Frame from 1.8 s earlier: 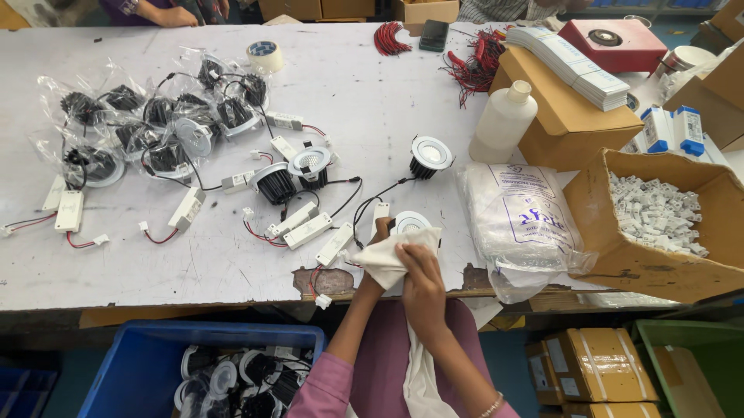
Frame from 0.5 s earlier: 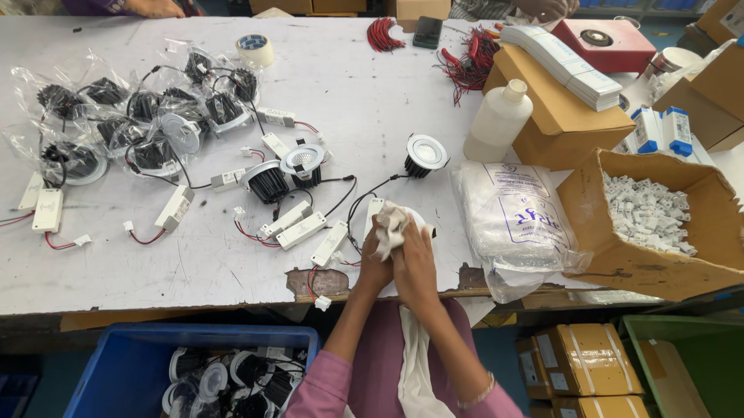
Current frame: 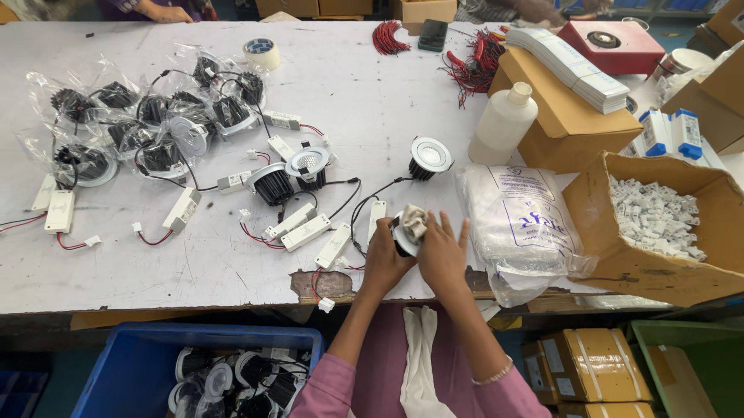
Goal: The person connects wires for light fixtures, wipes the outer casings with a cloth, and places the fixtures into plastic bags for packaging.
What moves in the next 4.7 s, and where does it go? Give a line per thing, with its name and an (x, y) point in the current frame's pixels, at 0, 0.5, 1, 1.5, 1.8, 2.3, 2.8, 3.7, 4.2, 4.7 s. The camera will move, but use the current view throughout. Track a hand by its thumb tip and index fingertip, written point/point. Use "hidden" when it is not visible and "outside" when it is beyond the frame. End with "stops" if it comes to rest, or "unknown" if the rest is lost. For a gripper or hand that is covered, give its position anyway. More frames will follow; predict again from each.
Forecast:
white wiping cloth: (414, 222) (407, 223) (442, 274) (467, 271) (496, 306) (566, 213) (433, 242) (404, 232) (415, 228) (411, 223)
round white downlight with driver: (406, 233) (407, 237) (392, 206) (391, 193) stops
round white downlight with driver: (430, 157) (430, 157) (430, 157) (430, 157) (436, 156) (449, 221) (433, 224) (409, 237) hidden hidden
left hand: (426, 253)/(394, 223) (413, 247)/(395, 224) (408, 221)/(377, 196) (430, 212)/(409, 185) (458, 184)/(408, 150) (456, 243)/(431, 206) (434, 255)/(422, 224) (423, 254)/(418, 232) (417, 250)/(401, 223) (422, 253)/(414, 231)
right hand: (429, 239)/(429, 216) (419, 233)/(419, 203) (445, 287)/(439, 265) (506, 276)/(489, 263) (527, 307)/(506, 289) (542, 235)/(542, 217) (445, 271)/(432, 242) (421, 265)/(413, 217) (409, 257)/(432, 222) (408, 250)/(417, 225)

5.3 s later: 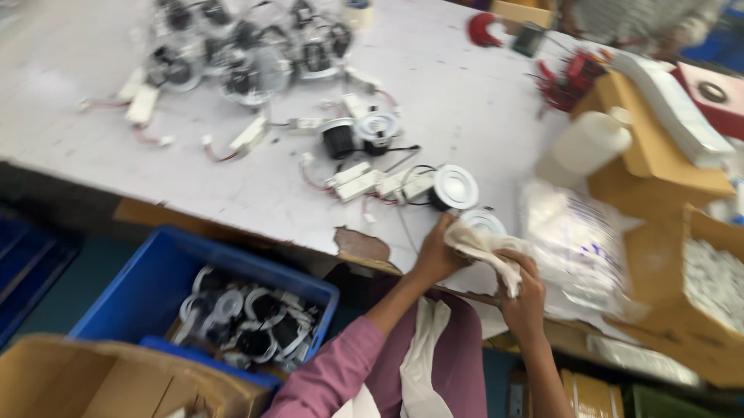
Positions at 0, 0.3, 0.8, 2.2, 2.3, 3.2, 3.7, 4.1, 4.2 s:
white wiping cloth: (486, 250) (483, 219) (492, 204) (505, 270) (530, 267) (456, 249) (458, 243) (461, 266) (450, 274)
round white downlight with driver: (481, 228) (470, 236) (472, 212) (527, 179) stops
round white downlight with driver: (377, 129) (377, 129) (377, 129) (455, 250) (457, 248) hidden hidden (463, 245) (460, 251)
left hand: (479, 258)/(462, 216) (477, 257)/(467, 219) (451, 252)/(460, 227) (463, 275)/(452, 252) (463, 273)/(452, 250) (452, 277)/(457, 254) stops
right hand: (503, 275)/(497, 254) (495, 245)/(494, 222) (484, 235)/(495, 213) (511, 278)/(514, 265) (528, 281)/(535, 267) (439, 283)/(471, 247) (440, 271)/(486, 228) (461, 306)/(477, 276) (460, 302)/(470, 280)

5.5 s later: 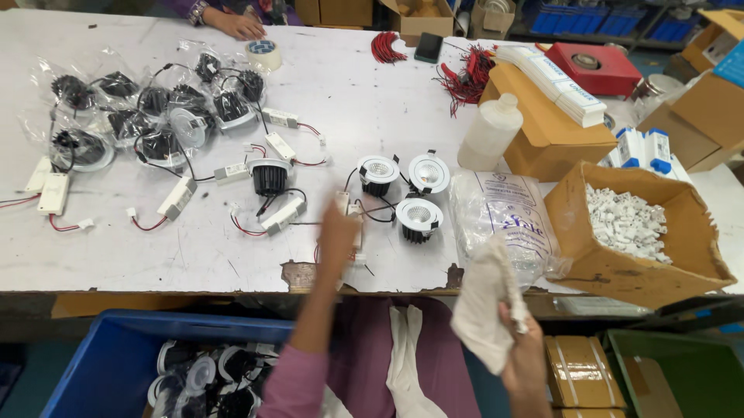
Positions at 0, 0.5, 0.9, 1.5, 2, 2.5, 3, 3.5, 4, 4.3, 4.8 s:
white wiping cloth: (488, 304) (490, 300) (483, 259) (396, 235) (390, 258) (391, 255) (403, 238) (400, 242) (412, 285) (425, 252) (399, 366)
round white downlight with driver: (269, 175) (267, 174) (410, 253) (410, 249) (409, 247) (414, 250) (411, 249) (409, 247) (406, 245) (404, 251) (411, 251)
left hand: (368, 203)/(340, 191) (285, 169)/(242, 155) (416, 277)/(399, 241) (407, 262)/(403, 233) (397, 257)/(398, 239) (400, 271)/(397, 248) (399, 259)/(396, 239) (410, 266)/(400, 239) (412, 268)/(395, 235) (403, 263)/(394, 231) (419, 274)/(402, 233)
right hand: (504, 309)/(499, 297) (504, 308)/(496, 293) (478, 275)/(472, 275) (378, 264)/(404, 229) (401, 298)/(399, 260) (396, 290)/(394, 259) (388, 271)/(418, 237) (390, 271)/(404, 230) (430, 308)/(430, 280) (430, 280)/(440, 249) (413, 358)/(398, 326)

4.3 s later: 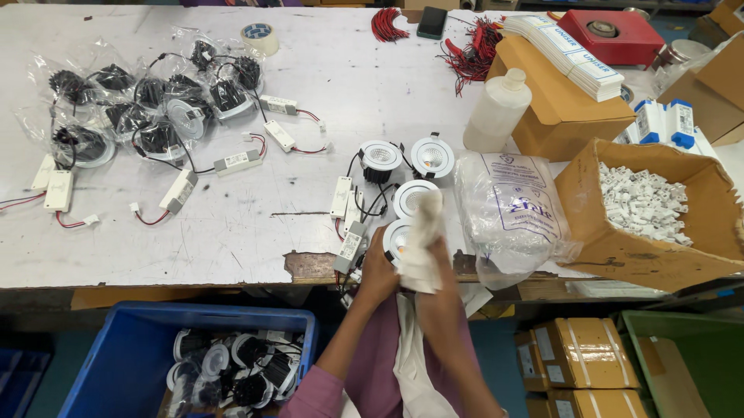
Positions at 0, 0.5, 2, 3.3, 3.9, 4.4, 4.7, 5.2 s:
white wiping cloth: (421, 244) (405, 358) outside (694, 198) stops
round white downlight with driver: (401, 244) (408, 242) (337, 178) stops
clear plastic bag: hidden hidden hidden hidden (521, 262) (546, 286) (528, 293) (470, 319)
clear plastic bag: hidden hidden hidden hidden hidden (465, 314) (347, 324) (371, 380)
left hand: (403, 255)/(393, 223) (420, 265)/(401, 224) (342, 231)/(328, 207) (362, 249)/(363, 244) (506, 269)/(514, 260) (455, 279)/(459, 263) (342, 287)/(344, 278) (393, 322)/(428, 327)
right hand: (430, 272)/(439, 240) (420, 349)/(405, 318) outside (521, 251)/(526, 249) (515, 277)/(521, 267) (618, 303)/(611, 309) (613, 302)/(607, 299) (528, 290)/(533, 297)

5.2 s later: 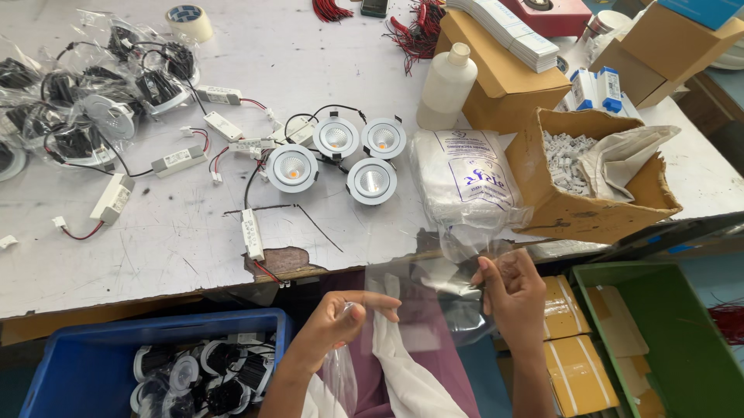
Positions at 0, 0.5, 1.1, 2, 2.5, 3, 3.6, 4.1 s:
round white downlight with driver: (372, 181) (372, 181) (372, 181) (372, 181) (372, 181) (372, 181) (350, 202) (322, 221)
clear plastic bag: (432, 297) (413, 288) (403, 292) (422, 322) (404, 314) (416, 332) (320, 260) (357, 266)
clear plastic bag: (339, 369) (348, 359) (344, 340) (359, 356) hidden hidden (339, 309) (341, 315)
left hand: (356, 309)/(393, 310) (379, 299)/(370, 305) (366, 287)/(364, 297) (376, 310)/(374, 315) (347, 274)/(359, 282) (365, 293)/(377, 300) (286, 245)/(299, 236) (326, 230)/(344, 233)
right hand: (483, 263)/(488, 269) (470, 265)/(477, 275) (459, 269)/(466, 278) (398, 293)/(381, 289) (404, 287)/(396, 283) (441, 264)/(419, 245) (353, 225)/(364, 192) (402, 242)/(372, 254)

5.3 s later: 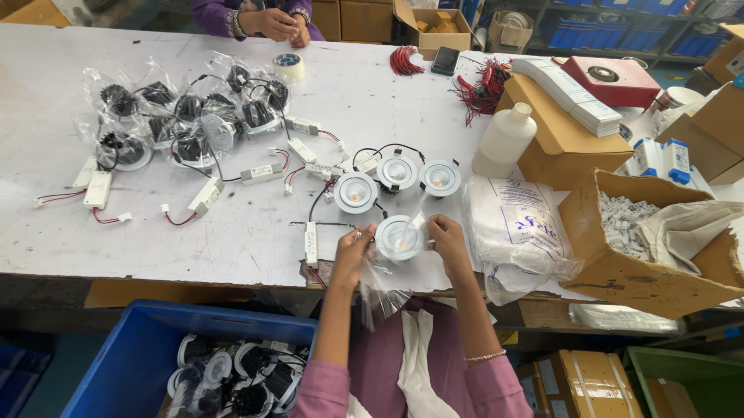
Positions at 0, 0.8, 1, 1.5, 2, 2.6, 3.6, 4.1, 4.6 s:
round white downlight with driver: (399, 237) (399, 237) (399, 237) (395, 240) (394, 240) (397, 231) (375, 225) (376, 228) (364, 231)
clear plastic bag: (405, 236) (415, 231) (405, 231) (414, 239) (400, 240) (403, 224) (384, 232) (390, 232) (390, 246)
clear plastic bag: (380, 296) (373, 296) (374, 285) (377, 296) (383, 316) (388, 307) (388, 304) (383, 307) (379, 298)
left hand: (375, 228)/(377, 233) (364, 222)/(360, 224) (364, 217)/(362, 221) (371, 216)/(374, 226) (370, 243)/(363, 235) (407, 258)/(387, 252) (392, 254)/(382, 263) (400, 261)/(402, 229) (381, 222)/(382, 227)
right hand: (428, 224)/(423, 225) (424, 226)/(422, 222) (423, 233)/(415, 229) (427, 228)/(425, 220) (413, 251)/(420, 227) (410, 237)/(419, 223) (404, 249)/(413, 260) (405, 262)/(410, 265) (442, 241)/(422, 249)

